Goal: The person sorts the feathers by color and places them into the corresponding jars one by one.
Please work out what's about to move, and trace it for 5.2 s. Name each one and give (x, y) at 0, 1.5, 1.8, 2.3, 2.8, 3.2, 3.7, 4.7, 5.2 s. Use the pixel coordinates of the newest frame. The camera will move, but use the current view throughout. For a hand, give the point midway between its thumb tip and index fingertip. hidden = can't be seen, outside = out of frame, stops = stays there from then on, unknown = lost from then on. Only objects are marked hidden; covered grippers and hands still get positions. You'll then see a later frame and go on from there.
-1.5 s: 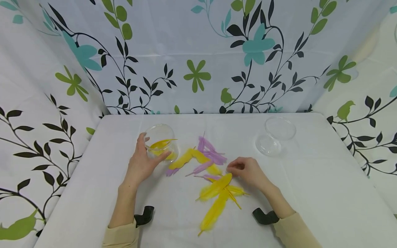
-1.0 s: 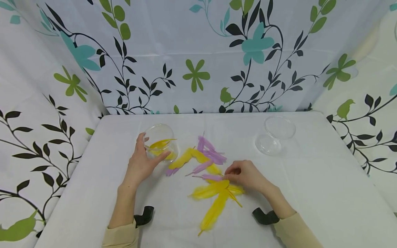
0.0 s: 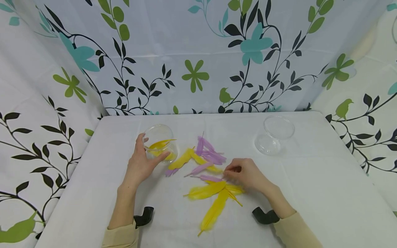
fluffy yellow feather: (205, 163) (210, 162) (208, 155) (197, 140) (188, 133) (178, 134) (168, 138) (158, 145) (163, 145)
right hand: (221, 174) (227, 158) (224, 152) (215, 139) (206, 133) (194, 133) (181, 135) (166, 143) (171, 146)

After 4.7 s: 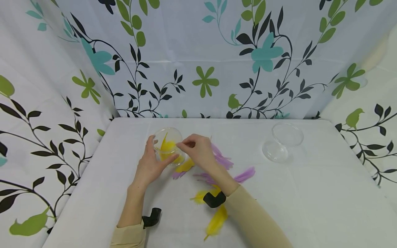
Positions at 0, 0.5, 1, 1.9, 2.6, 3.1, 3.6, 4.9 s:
yellow feather: (241, 194) (241, 194) (241, 194) (241, 194) (241, 194) (241, 193) (239, 192) (227, 170)
right hand: (176, 145) (181, 148) (207, 153) (236, 169) (250, 190) (250, 198) (250, 196) (242, 169)

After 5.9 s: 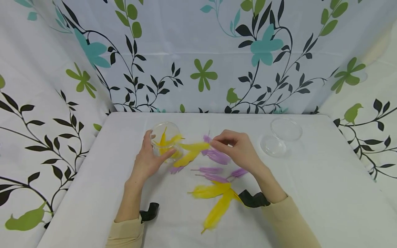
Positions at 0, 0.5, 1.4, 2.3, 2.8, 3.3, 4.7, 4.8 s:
yellow feather: (195, 147) (188, 142) (176, 137) (167, 144) stops
right hand: (209, 144) (203, 138) (188, 133) (174, 141) (175, 141) (185, 139) (196, 145) (196, 146)

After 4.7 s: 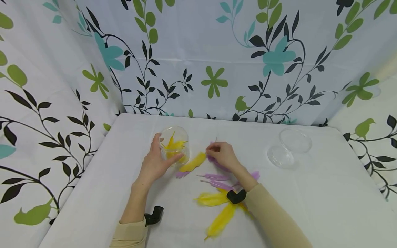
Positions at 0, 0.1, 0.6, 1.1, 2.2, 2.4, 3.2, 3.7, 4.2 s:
curved yellow feather: (194, 163) (194, 163) (193, 161) (193, 159) (198, 155) (200, 151) (201, 138) (197, 135) (187, 137)
right hand: (203, 151) (203, 151) (203, 155) (205, 158) (212, 155) (214, 153) (218, 141) (211, 139) (200, 141)

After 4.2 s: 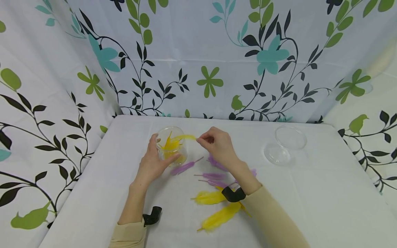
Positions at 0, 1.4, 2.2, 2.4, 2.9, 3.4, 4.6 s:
curved yellow feather: (183, 137) (173, 141) stops
right hand: (196, 141) (183, 139) (182, 140) (186, 140) (203, 146) (223, 154) (246, 193)

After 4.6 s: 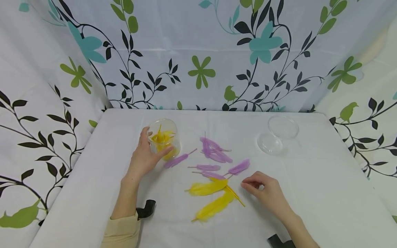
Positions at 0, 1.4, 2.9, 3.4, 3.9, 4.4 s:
narrow yellow feather: (231, 192) (226, 189) (223, 166) (204, 149) (193, 144) (175, 138)
right hand: (239, 185) (238, 201) (237, 184) (221, 168) (211, 163) (191, 152)

